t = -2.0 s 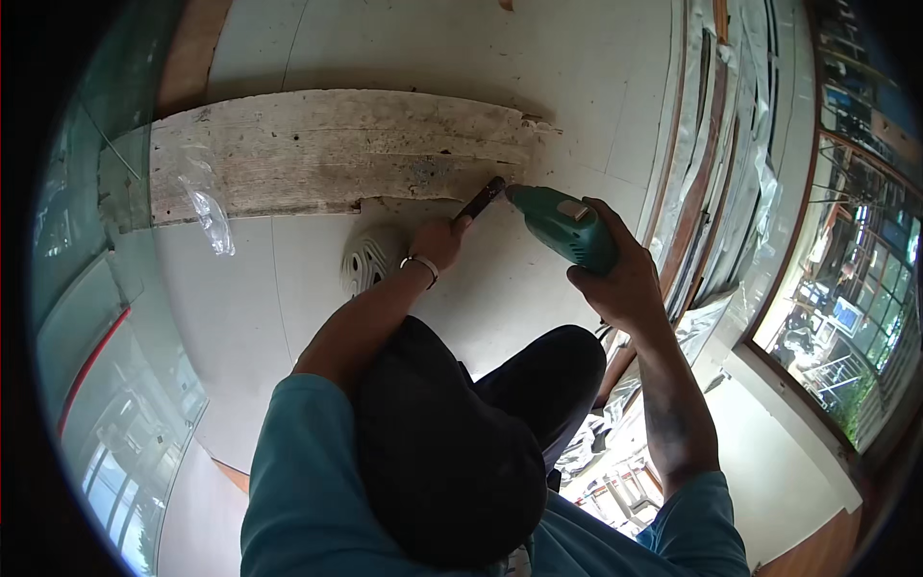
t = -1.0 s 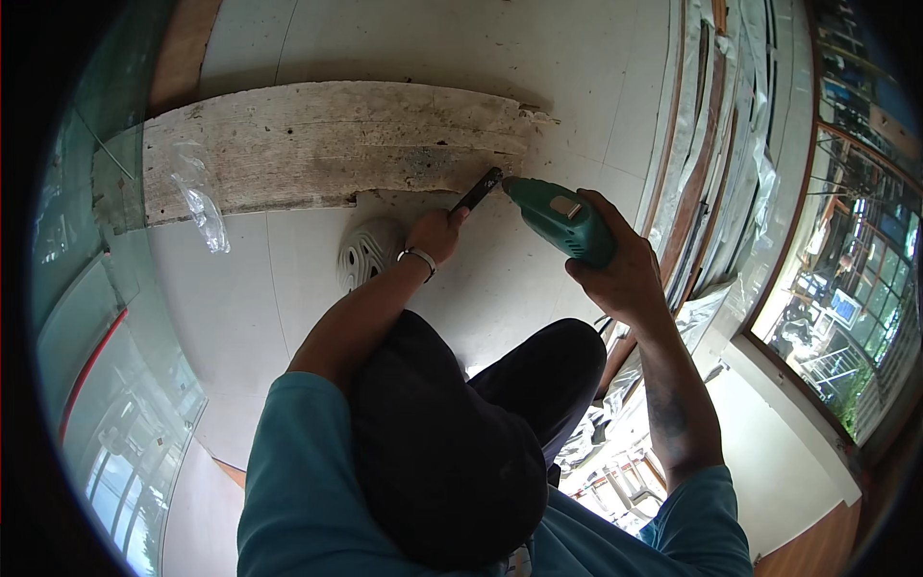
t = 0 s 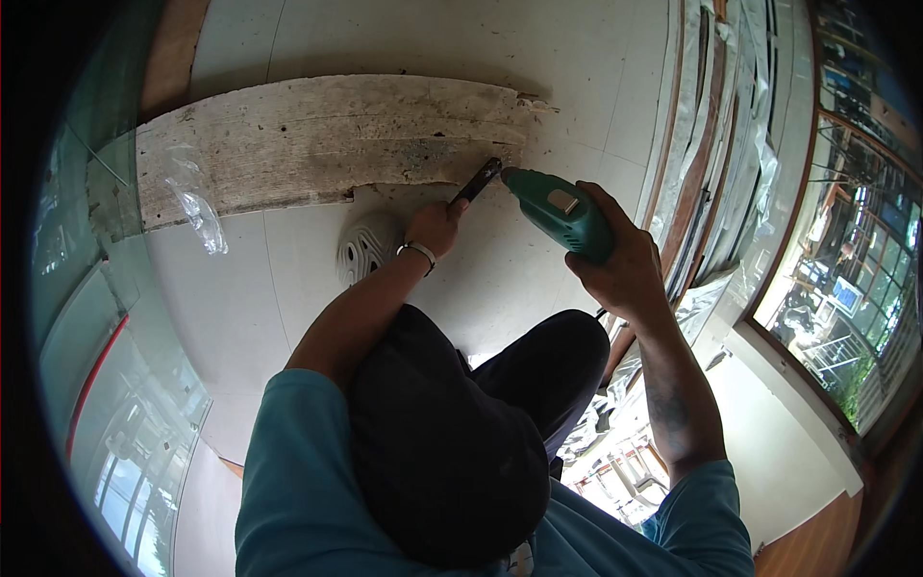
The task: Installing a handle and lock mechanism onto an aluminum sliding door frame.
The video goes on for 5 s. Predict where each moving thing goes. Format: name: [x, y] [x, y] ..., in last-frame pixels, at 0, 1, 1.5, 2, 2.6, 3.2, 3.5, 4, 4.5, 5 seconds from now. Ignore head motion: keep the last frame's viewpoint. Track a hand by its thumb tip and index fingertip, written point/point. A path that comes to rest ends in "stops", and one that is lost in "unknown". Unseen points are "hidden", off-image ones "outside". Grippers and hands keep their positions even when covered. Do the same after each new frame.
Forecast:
green electric drill: [561, 212] [566, 205] [566, 209] [565, 208] [570, 213] [561, 216] [569, 202] [560, 212] [576, 208] [579, 197]

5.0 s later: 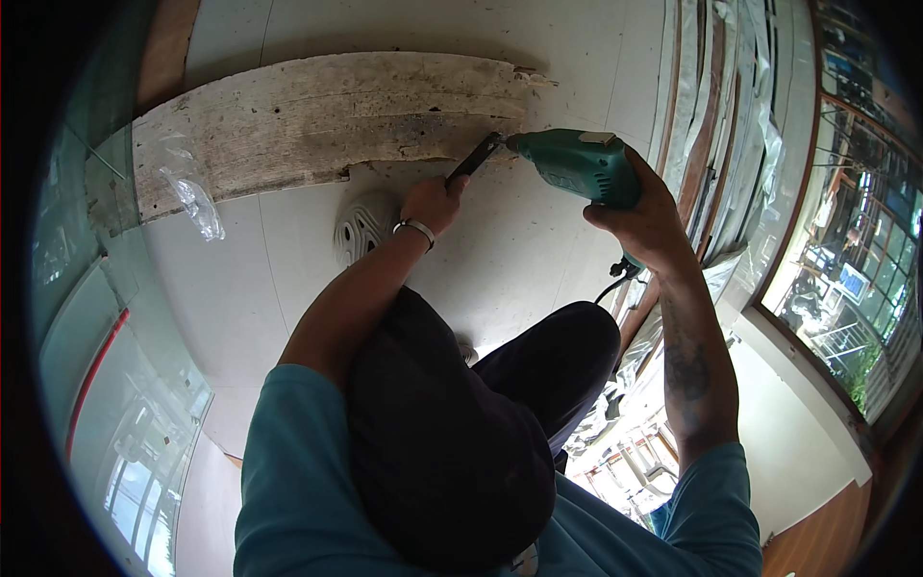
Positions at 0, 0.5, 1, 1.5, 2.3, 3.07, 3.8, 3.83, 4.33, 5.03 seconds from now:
green electric drill: [580, 164] [627, 205] [617, 223] [579, 242] [551, 250] [557, 220] [557, 231] [557, 232] [574, 233] [585, 241]
long black door handle plate: [461, 173] [458, 173] [456, 176] [448, 180] [444, 194] [459, 180] [452, 184] [452, 184] [454, 187] [457, 190]
left hand: [468, 177]/[446, 198] [464, 180]/[440, 202] [459, 175]/[455, 166] [458, 177]/[446, 210] [450, 194]/[432, 212] [462, 185]/[445, 206] stops
right hand: [592, 213]/[602, 147] [624, 270]/[650, 196] [611, 282]/[642, 225] [583, 293]/[619, 227] [573, 291]/[591, 224] [575, 270]/[589, 196] [578, 286]/[601, 205] [579, 285]/[599, 204] [583, 285]/[612, 209] [598, 291]/[624, 215]

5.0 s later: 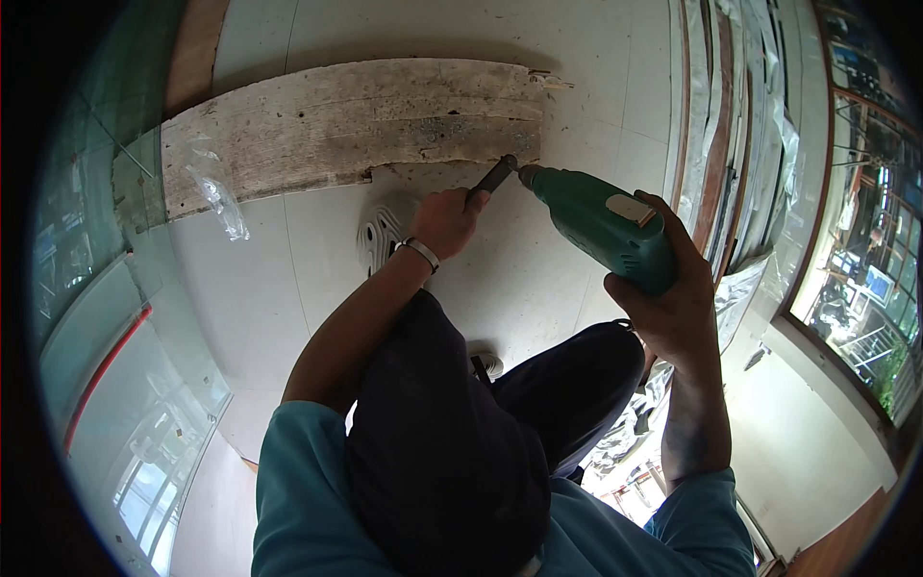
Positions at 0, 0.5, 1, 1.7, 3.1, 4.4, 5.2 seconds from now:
green electric drill: [604, 225] [596, 232] [652, 244] [632, 235] [545, 162] [556, 155] [554, 146]
long black door handle plate: [480, 190] [469, 185] [422, 169] [422, 153] [467, 196] stops
left hand: [485, 192]/[467, 214] [478, 183]/[460, 207] [411, 149]/[427, 161] [431, 160]/[418, 135] [484, 168]/[478, 200] stops
right hand: [621, 277]/[642, 196] [610, 289]/[640, 208] [648, 310]/[684, 246] [629, 301]/[669, 226] [576, 204]/[574, 131] [578, 196]/[579, 125] [577, 192]/[574, 119]

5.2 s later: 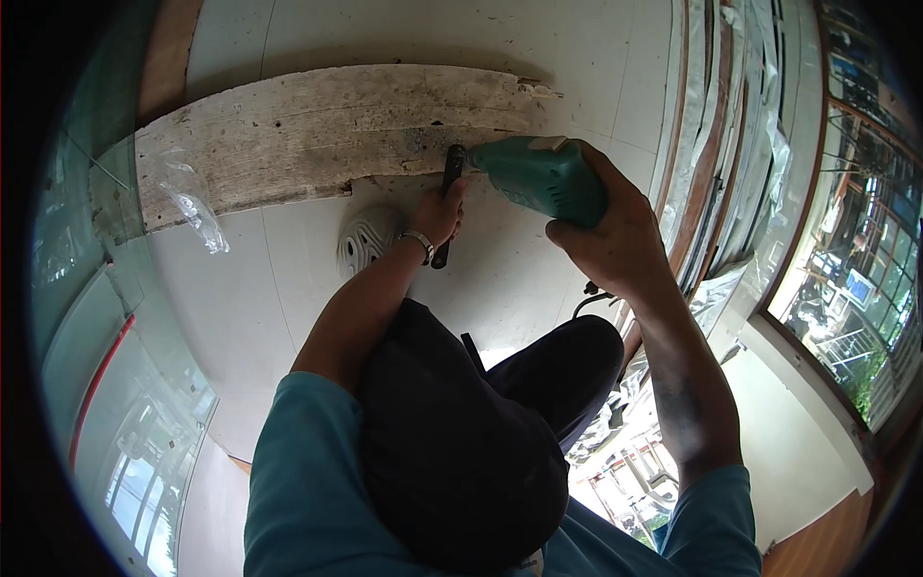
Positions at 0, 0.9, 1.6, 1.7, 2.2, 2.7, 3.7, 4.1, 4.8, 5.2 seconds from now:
green electric drill: [544, 177] [549, 185] [530, 184] [552, 180] [534, 200] [518, 205] [518, 193] [525, 197] [529, 201] [541, 191]
right hand: [564, 227]/[566, 148] [560, 236]/[568, 161] [556, 234]/[557, 155] [568, 230]/[572, 155] [555, 241]/[556, 163] [554, 240]/[546, 162] [554, 246]/[540, 170] [555, 239]/[547, 161] [555, 242]/[551, 163] [558, 236]/[559, 160]

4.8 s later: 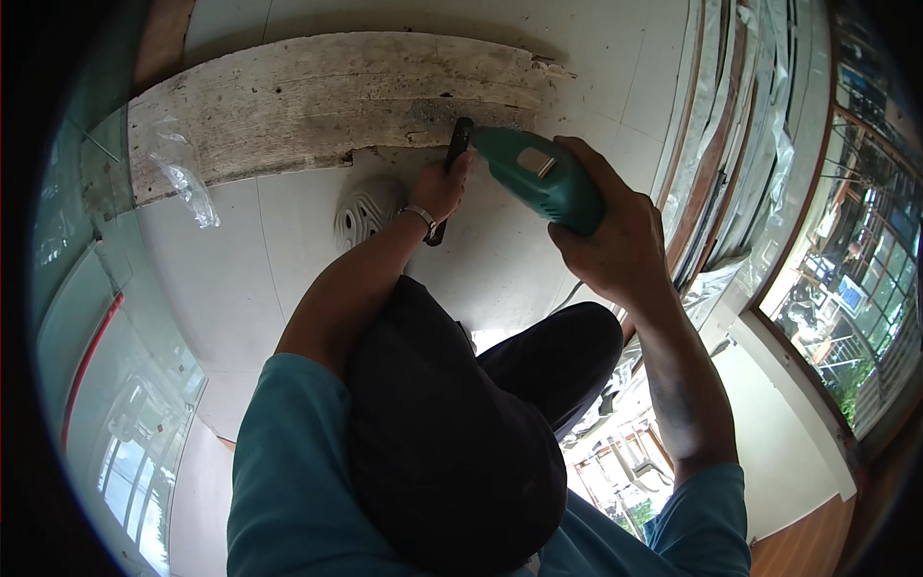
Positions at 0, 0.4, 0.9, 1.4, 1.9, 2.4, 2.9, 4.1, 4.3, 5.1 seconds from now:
green electric drill: [539, 177] [551, 168] [527, 184] [524, 175] [537, 158] [549, 154] [558, 157] [553, 145] [530, 172] [534, 174]
right hand: [564, 221]/[563, 139] [568, 215]/[571, 137] [559, 220]/[556, 140] [560, 215]/[550, 137] [564, 207]/[558, 124] [577, 204]/[570, 125] [588, 205]/[579, 126] [582, 197]/[575, 121] [568, 211]/[560, 131] [568, 215]/[560, 134]

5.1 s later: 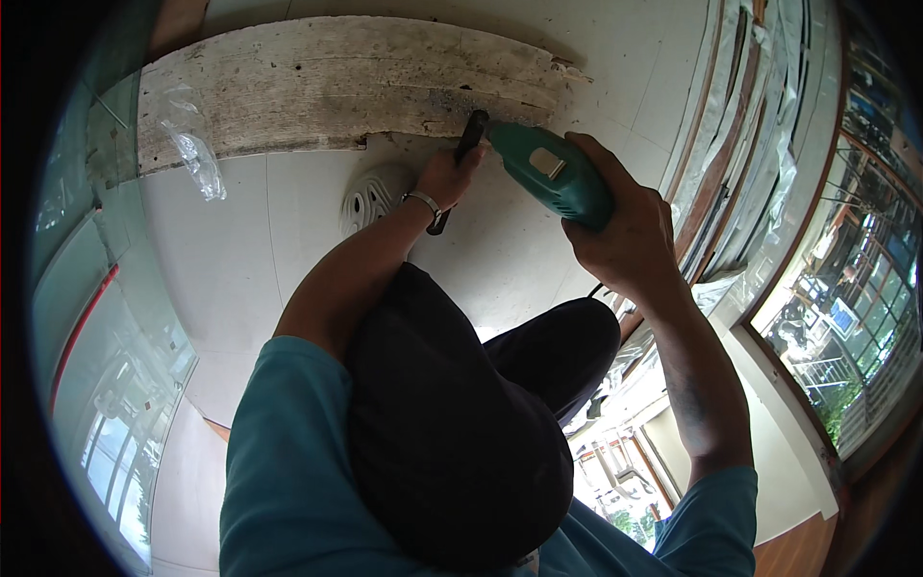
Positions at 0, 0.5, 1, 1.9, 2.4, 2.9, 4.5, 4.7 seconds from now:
green electric drill: [552, 173] [553, 163] [564, 157] [564, 170] [550, 168] [565, 184] [614, 247] [612, 243]
left hand: [485, 152]/[465, 178] [481, 150]/[466, 179] [481, 151]/[463, 181] [481, 151]/[464, 180] [480, 156]/[463, 181] [484, 152]/[467, 187] [498, 174]/[459, 194] [498, 171]/[461, 193]
right hand: [582, 216]/[581, 137] [583, 211]/[581, 131] [591, 203]/[588, 127] [586, 211]/[587, 137] [579, 214]/[578, 137] [584, 242]/[600, 159] [610, 303]/[653, 233] [601, 302]/[647, 235]

